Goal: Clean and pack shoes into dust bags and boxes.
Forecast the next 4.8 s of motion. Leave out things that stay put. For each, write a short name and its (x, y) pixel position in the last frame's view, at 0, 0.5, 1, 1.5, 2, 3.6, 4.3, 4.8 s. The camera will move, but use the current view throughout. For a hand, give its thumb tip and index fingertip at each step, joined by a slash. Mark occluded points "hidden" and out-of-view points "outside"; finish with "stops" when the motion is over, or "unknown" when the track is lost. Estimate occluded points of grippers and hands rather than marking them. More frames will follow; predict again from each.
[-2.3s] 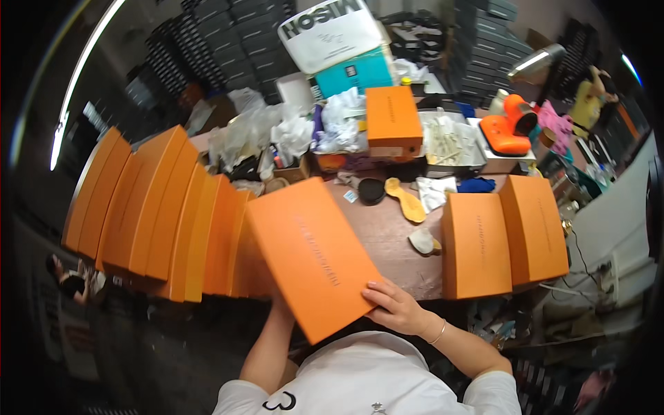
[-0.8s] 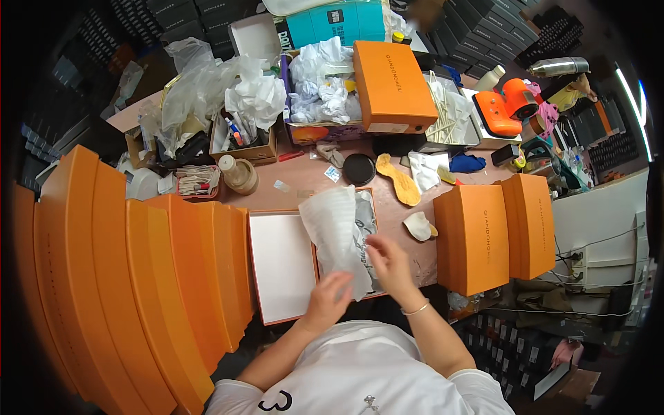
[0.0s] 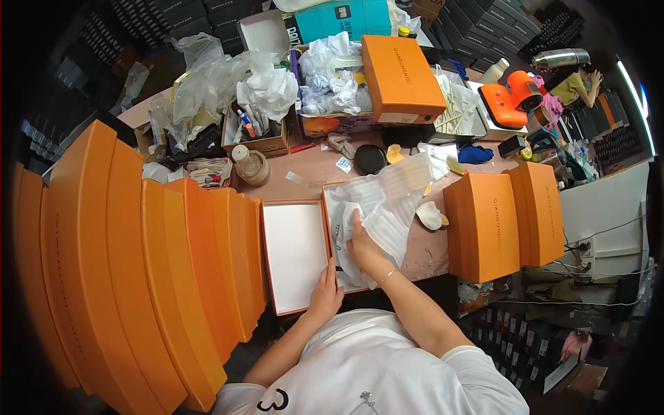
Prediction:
white foam wrapping sheet: (389, 205) (420, 202) (408, 218) (289, 256) (291, 254) (389, 227) (355, 242) (358, 232)
white dust bag: hidden hidden hidden (370, 219) (382, 212) (452, 182) (452, 182) (437, 189)
white dust bag: (351, 237) (393, 235) (412, 235) (425, 235) stops
left hand: (341, 287)/(330, 258) (341, 286)/(328, 260) (372, 243)/(373, 235) (340, 262)/(330, 240) (362, 261)/(360, 250) (332, 241)/(326, 231) (344, 262)/(340, 254) (359, 272)/(355, 245)
right hand: (349, 245)/(358, 214) (396, 237)/(413, 188) (420, 230)/(424, 216) (327, 253)/(324, 228) (395, 223)/(400, 187) (354, 253)/(356, 223) (379, 246)/(388, 219) (431, 204)/(439, 183)

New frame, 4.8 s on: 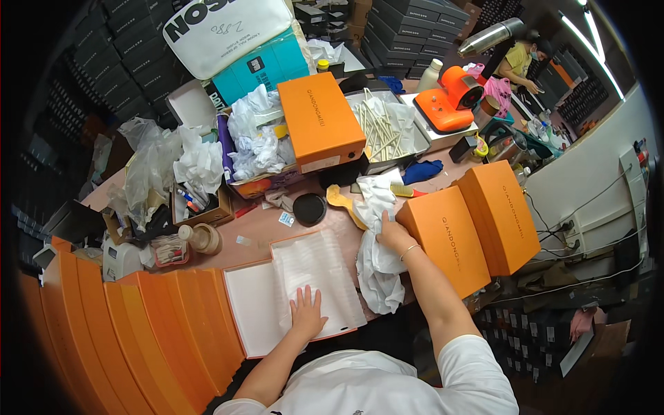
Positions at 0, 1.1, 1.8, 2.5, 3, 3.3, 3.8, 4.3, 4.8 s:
black strappy sandal: hidden (311, 343) (360, 277) (308, 299) (299, 302) (285, 291) (283, 268) (278, 270) (274, 277)
white dust bag: (378, 223) (316, 367) (253, 303) (247, 302) stops
black oval sponge: hidden hidden hidden hidden hidden hidden (331, 183) (292, 213) (329, 189)
left hand: (325, 316)/(316, 291) (305, 358)/(308, 338) (263, 334)/(256, 321) (278, 300)/(299, 289) (290, 298)/(303, 276) (277, 291)/(283, 270) (273, 273)/(293, 267) (263, 274)/(288, 268) (260, 279)/(283, 271)
right hand: (383, 235)/(387, 211) (321, 346)/(309, 323) (394, 257)/(392, 257) (330, 331)/(320, 297) (330, 328)/(316, 304) (370, 238)/(374, 226) (342, 188)/(338, 175) (304, 224)/(293, 209) (329, 198)/(330, 179)

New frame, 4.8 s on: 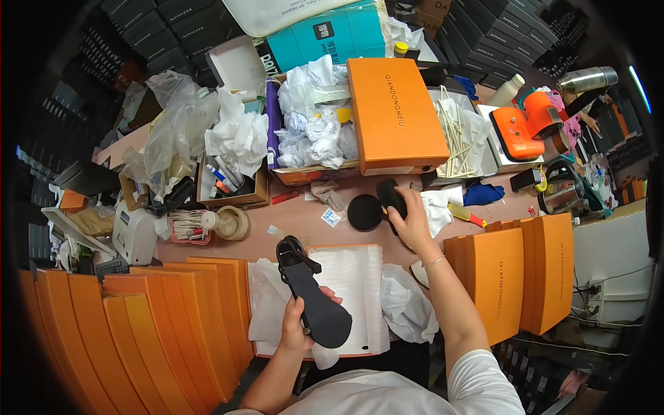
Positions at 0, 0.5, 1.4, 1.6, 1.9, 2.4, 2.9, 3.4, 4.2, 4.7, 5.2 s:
black strappy sandal: (311, 296) (278, 323) (296, 394) (292, 386) (289, 385) (263, 379) (285, 380) (309, 400) (292, 378) (301, 390) (275, 357)
black oval sponge: (391, 198) (332, 320) (315, 315) (310, 351) (304, 358) (311, 343) (306, 348) (316, 340) (404, 241) (425, 226) (425, 226)
left hand: (295, 297)/(322, 289) (275, 280)/(306, 279) (295, 336)/(324, 326) (289, 334)/(319, 332) (280, 337)/(310, 334) (255, 307)/(288, 325) (276, 325)/(306, 323) (282, 357)/(316, 355) (282, 315)/(312, 330) (294, 323)/(309, 295) (295, 321)/(302, 309)
right hand: (389, 208)/(395, 187) (345, 323)/(339, 307) (315, 346)/(315, 334) (318, 365)/(312, 356) (309, 372)/(301, 366) (310, 375)/(301, 366) (309, 369)/(298, 360) (344, 371)/(323, 368) (404, 274)/(405, 254) (332, 361)/(350, 309) (395, 324)/(408, 301)

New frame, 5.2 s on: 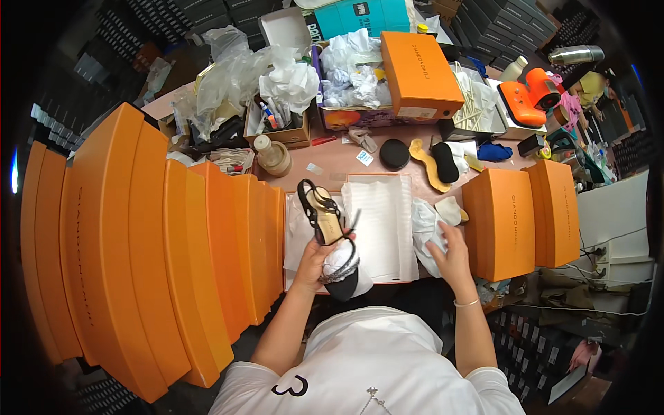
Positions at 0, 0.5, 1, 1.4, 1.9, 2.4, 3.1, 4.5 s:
black strappy sandal: (330, 237) (321, 227) (325, 219) stops
black strappy sandal: hidden hidden (419, 228) (416, 242) (470, 211) (392, 226) (361, 231) (364, 306)
white dust bag: (428, 234) (445, 214) (382, 236) (361, 251) (368, 212) (378, 215) stops
crumpled white paper wad: hidden hidden hidden hidden (450, 204) (389, 252) (378, 247) (385, 228)
left hand: (334, 240)/(340, 230) (353, 260)/(337, 234) (336, 228)/(359, 219) (312, 226)/(340, 214) (344, 229)/(346, 213) (374, 222)/(395, 228) (362, 241)/(368, 230) (379, 279)/(381, 262)
right hand: (425, 248)/(435, 226) (443, 238)/(448, 229) (367, 281)/(351, 261) (410, 243)/(411, 224) (502, 215)/(494, 205) (457, 195)/(448, 188) (387, 260)/(387, 236) (422, 193)/(425, 192)

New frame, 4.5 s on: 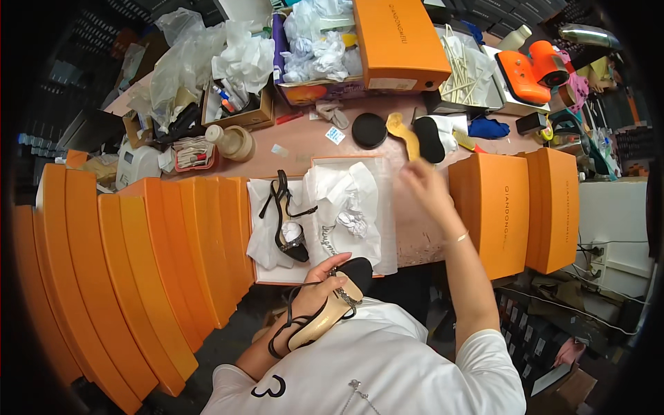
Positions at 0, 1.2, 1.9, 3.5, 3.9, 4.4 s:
black strappy sandal: (330, 306) (341, 284) (322, 256) (313, 271) (300, 257) (289, 241)
black oval sponge: (428, 139) (348, 211) (369, 125) (314, 289) (360, 273) (319, 279)
left hand: (345, 279)/(350, 256) (342, 307)/(354, 297) (338, 272)/(345, 264) (286, 261)/(328, 258) (266, 242)/(312, 244) (248, 233)/(297, 234)
right hand: (400, 178)/(403, 176) (349, 221)/(349, 201) (376, 128)/(375, 115) (320, 302)/(310, 297) (361, 299)/(358, 290) (339, 311)/(323, 304)

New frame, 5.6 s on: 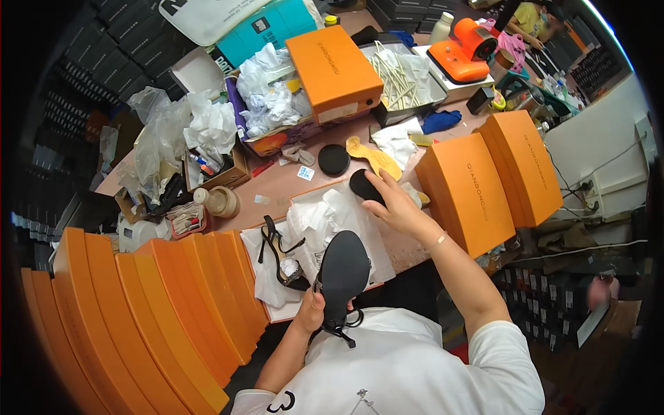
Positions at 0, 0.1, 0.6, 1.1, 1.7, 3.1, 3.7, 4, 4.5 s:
black strappy sandal: (338, 282) (343, 277) (288, 267) (282, 271) (306, 265) (405, 218) (431, 249) (439, 266) (434, 251)
white dust bag: (325, 226) (325, 226) (325, 226) (325, 226) (325, 226) (332, 247) (335, 245) (340, 243) (356, 181)
crumpled white paper wad: (330, 223) (330, 223) (330, 223) (347, 233) (306, 294) (411, 187) hidden hidden hidden
left hand: (317, 295)/(348, 292) (331, 303)/(340, 289) (268, 279)/(295, 259) (261, 279)/(287, 258) (290, 271)/(314, 266) (329, 208)/(312, 197) (329, 207)/(312, 196) (320, 199)/(316, 197) (319, 211)/(309, 216)
right hand: (365, 205)/(365, 181) (360, 239)/(350, 220) (337, 306)/(333, 276) (351, 251)/(343, 235) (325, 305)/(314, 288) (418, 249)/(402, 206) (452, 249)/(412, 249) (454, 260)/(423, 256) (449, 248)/(417, 249)

